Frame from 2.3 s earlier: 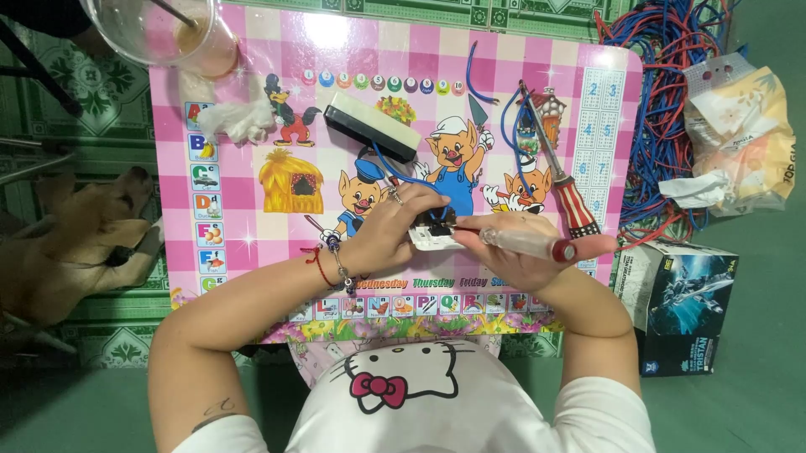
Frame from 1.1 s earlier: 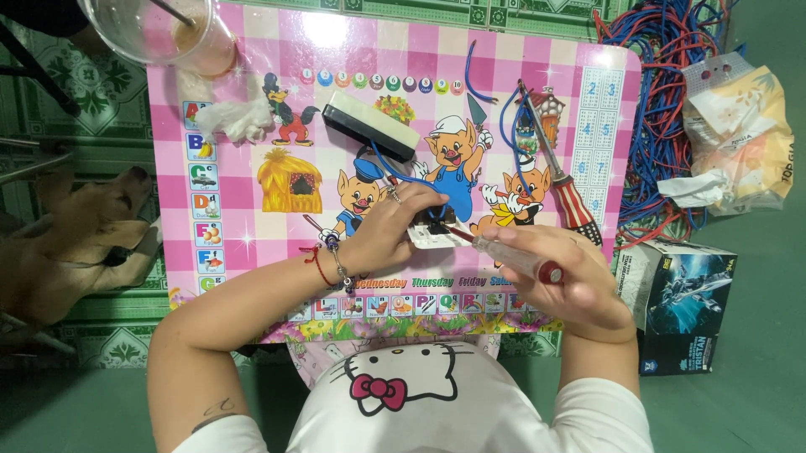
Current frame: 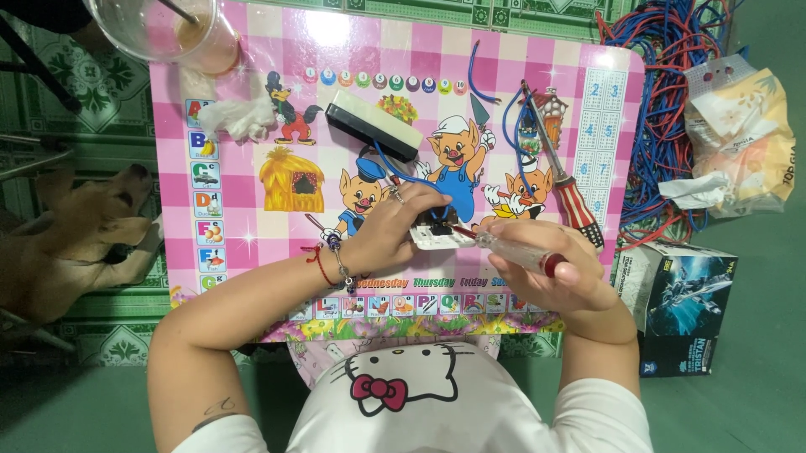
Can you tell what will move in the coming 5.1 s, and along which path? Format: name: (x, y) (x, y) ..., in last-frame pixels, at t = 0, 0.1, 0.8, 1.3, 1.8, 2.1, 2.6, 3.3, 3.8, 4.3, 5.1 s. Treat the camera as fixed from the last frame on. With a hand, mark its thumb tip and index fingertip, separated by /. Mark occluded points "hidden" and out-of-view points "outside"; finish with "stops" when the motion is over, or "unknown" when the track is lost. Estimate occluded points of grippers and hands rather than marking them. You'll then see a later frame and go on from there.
clear-handled screwdriver with red cap: (506, 249) (506, 249) (505, 253) (504, 250) (503, 255) (500, 256) (504, 253) (420, 230) (518, 229) (528, 236) (526, 246)
right hand: (492, 261)/(556, 266) (490, 260)/(555, 267) (498, 264)/(548, 285) (500, 265)/(554, 279) (496, 272)/(543, 284) (497, 265)/(537, 286) (492, 262)/(536, 286) (454, 261)/(442, 220) (547, 239)/(535, 221) (544, 252)/(547, 227) (496, 245)/(506, 231)

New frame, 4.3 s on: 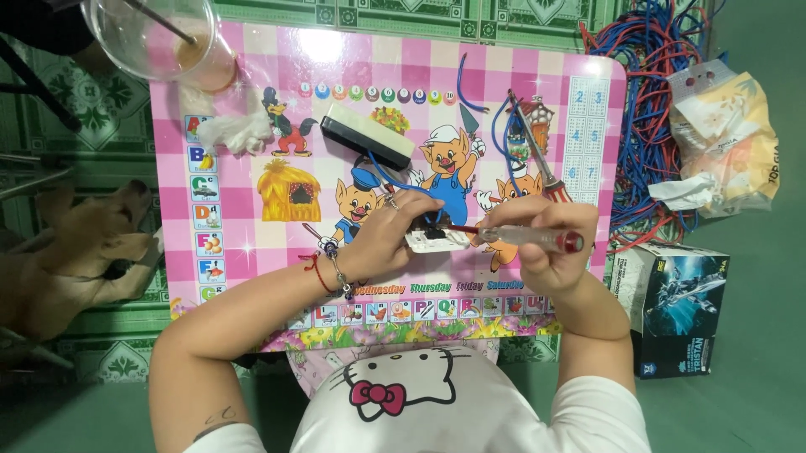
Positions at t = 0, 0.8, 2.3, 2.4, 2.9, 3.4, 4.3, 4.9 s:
clear-handled screwdriver with red cap: (516, 235) (517, 246) (504, 258) (501, 265) (540, 220) (479, 225) (480, 223) (582, 207)
right hand: (532, 250)/(535, 226) (488, 246)/(496, 232) (466, 246)/(491, 261) (462, 253)/(486, 261) (537, 241)/(527, 199) (450, 274)/(469, 227) (462, 258)/(471, 220) (580, 216)/(564, 199)

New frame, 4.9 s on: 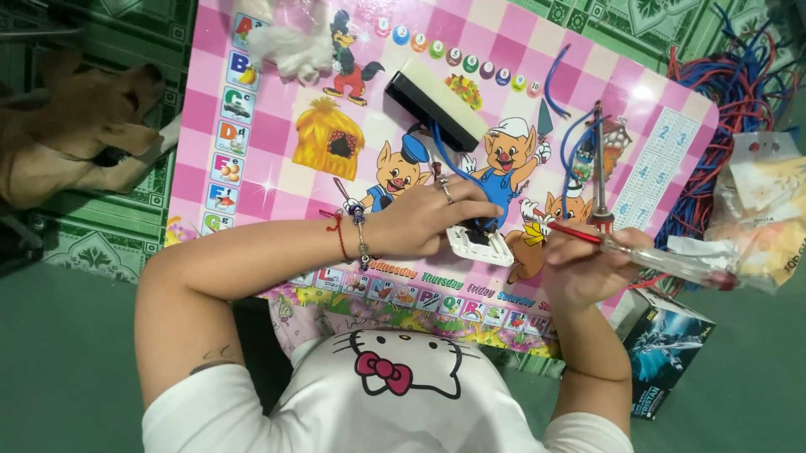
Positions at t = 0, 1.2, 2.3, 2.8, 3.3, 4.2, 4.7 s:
clear-handled screwdriver with red cap: (637, 254) (571, 306) (566, 274) (570, 280) (575, 281) (575, 287) (591, 282)
left hand: (465, 227)/(500, 212) (461, 219)/(502, 205) (471, 233)/(497, 207) (445, 225)/(496, 206) (459, 223)/(501, 209) (458, 226)/(500, 209) (462, 230)/(496, 209)
right hand: (632, 263)/(622, 240) (554, 308)/(547, 288) (503, 262)/(523, 266) (527, 274)/(525, 268) (510, 279)/(528, 270) (513, 277)/(525, 271) (516, 246)/(549, 256)

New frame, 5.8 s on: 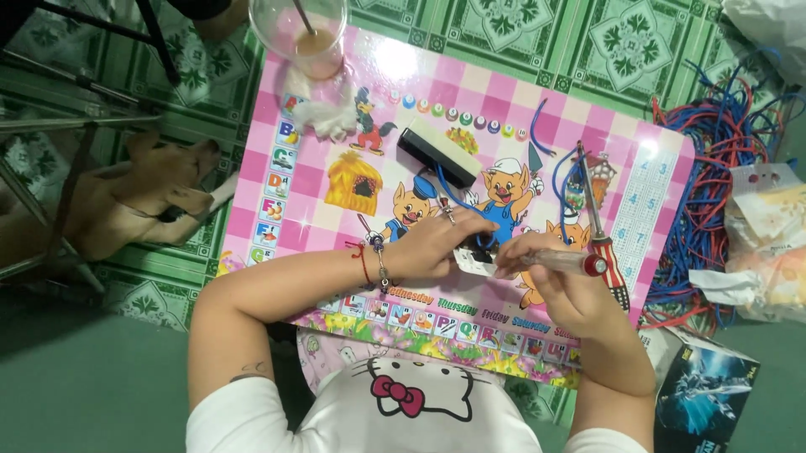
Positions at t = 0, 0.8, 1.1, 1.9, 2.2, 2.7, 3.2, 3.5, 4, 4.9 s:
clear-handled screwdriver with red cap: (553, 260) (546, 280) (541, 271) (555, 289) (548, 262) (586, 281) (568, 279) (564, 285) (575, 296) (544, 306)
left hand: (447, 249)/(494, 228) (456, 252)/(494, 231) (466, 253)/(492, 231) (466, 255)/(494, 233) (464, 255)/(494, 232) (466, 251)/(497, 228) (464, 254)/(495, 228) (470, 257)/(493, 229) stops
right hand: (532, 266)/(508, 256) (503, 278)/(503, 275) (513, 276)/(496, 266) (504, 287)/(507, 273) (509, 267)/(513, 253) (545, 271)/(544, 262) (533, 272)/(532, 265) (521, 273)/(522, 271) (518, 277)/(533, 278) (488, 287)/(512, 281)

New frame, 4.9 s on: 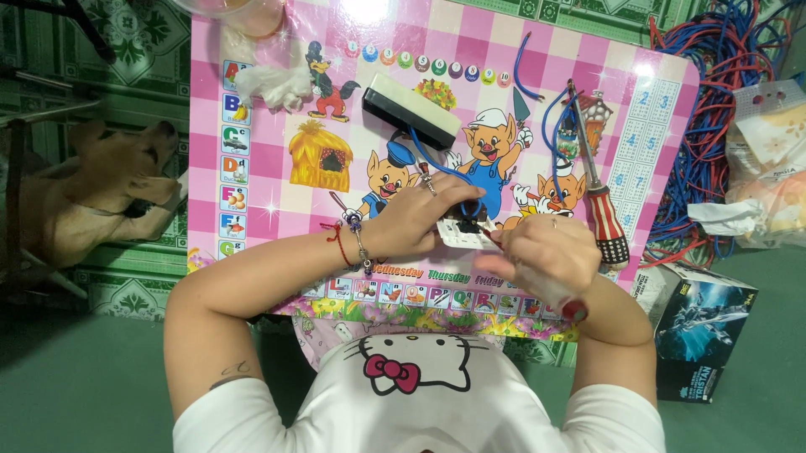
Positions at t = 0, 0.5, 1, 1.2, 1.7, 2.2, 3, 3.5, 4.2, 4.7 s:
clear-handled screwdriver with red cap: (538, 277) (556, 263) (552, 261) (556, 259) (563, 248) (566, 268) (543, 267) (519, 236) (517, 258) (510, 256)
left hand: (461, 229)/(480, 194) (461, 229)/(482, 195) (434, 224)/(481, 191) (436, 223)/(481, 189) (451, 225)/(480, 191) (460, 227)/(480, 192) (456, 225)/(476, 194) (435, 221)/(479, 190) (139, 161)/(122, 135) (104, 148)/(79, 148)
right hand: (476, 261)/(501, 253) (489, 251)/(507, 251) (509, 272)/(513, 256) (519, 258)/(511, 252) (511, 244)/(513, 244) (497, 256)/(515, 254) (483, 233)/(513, 229) (477, 243)/(521, 237) (470, 253)/(509, 244) (473, 244)/(499, 235)

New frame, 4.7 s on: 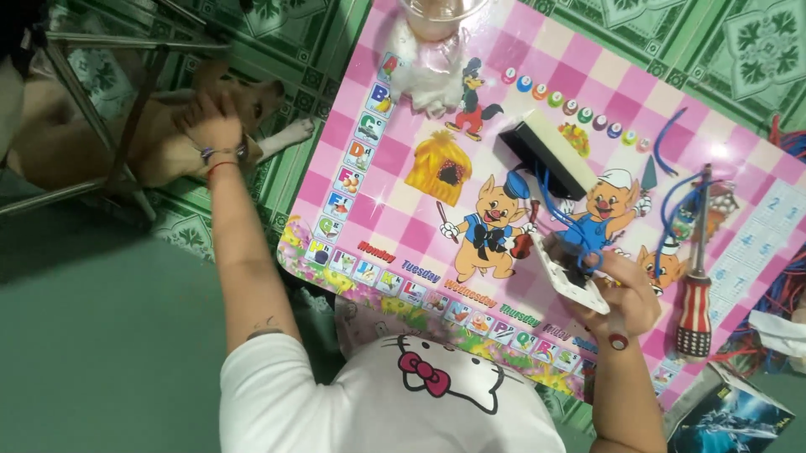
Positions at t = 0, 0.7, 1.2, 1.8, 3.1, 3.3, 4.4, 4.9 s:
clear-handled screwdriver with red cap: (613, 326) (624, 321) (630, 321) (635, 328) (621, 325) (613, 327) stops
white and black electrical socket with blue wires: (570, 271) (578, 262) (585, 261) (590, 264) (581, 262) (578, 264) (585, 271) (584, 267)
left hand: (226, 92)/(204, 85) (235, 90)/(217, 115) (249, 105)/(237, 129) (169, 132)/(153, 128) (265, 112)/(239, 101) (240, 112)/(236, 112) (294, 121)/(273, 103) (292, 128)/(279, 104)
right hand: (579, 302)/(603, 300) (582, 286)/(609, 287) (585, 284)/(616, 287) (591, 286)/(623, 292) (581, 283)/(608, 289) (575, 286)/(601, 293) (580, 286)/(603, 299) (578, 285)/(603, 299)

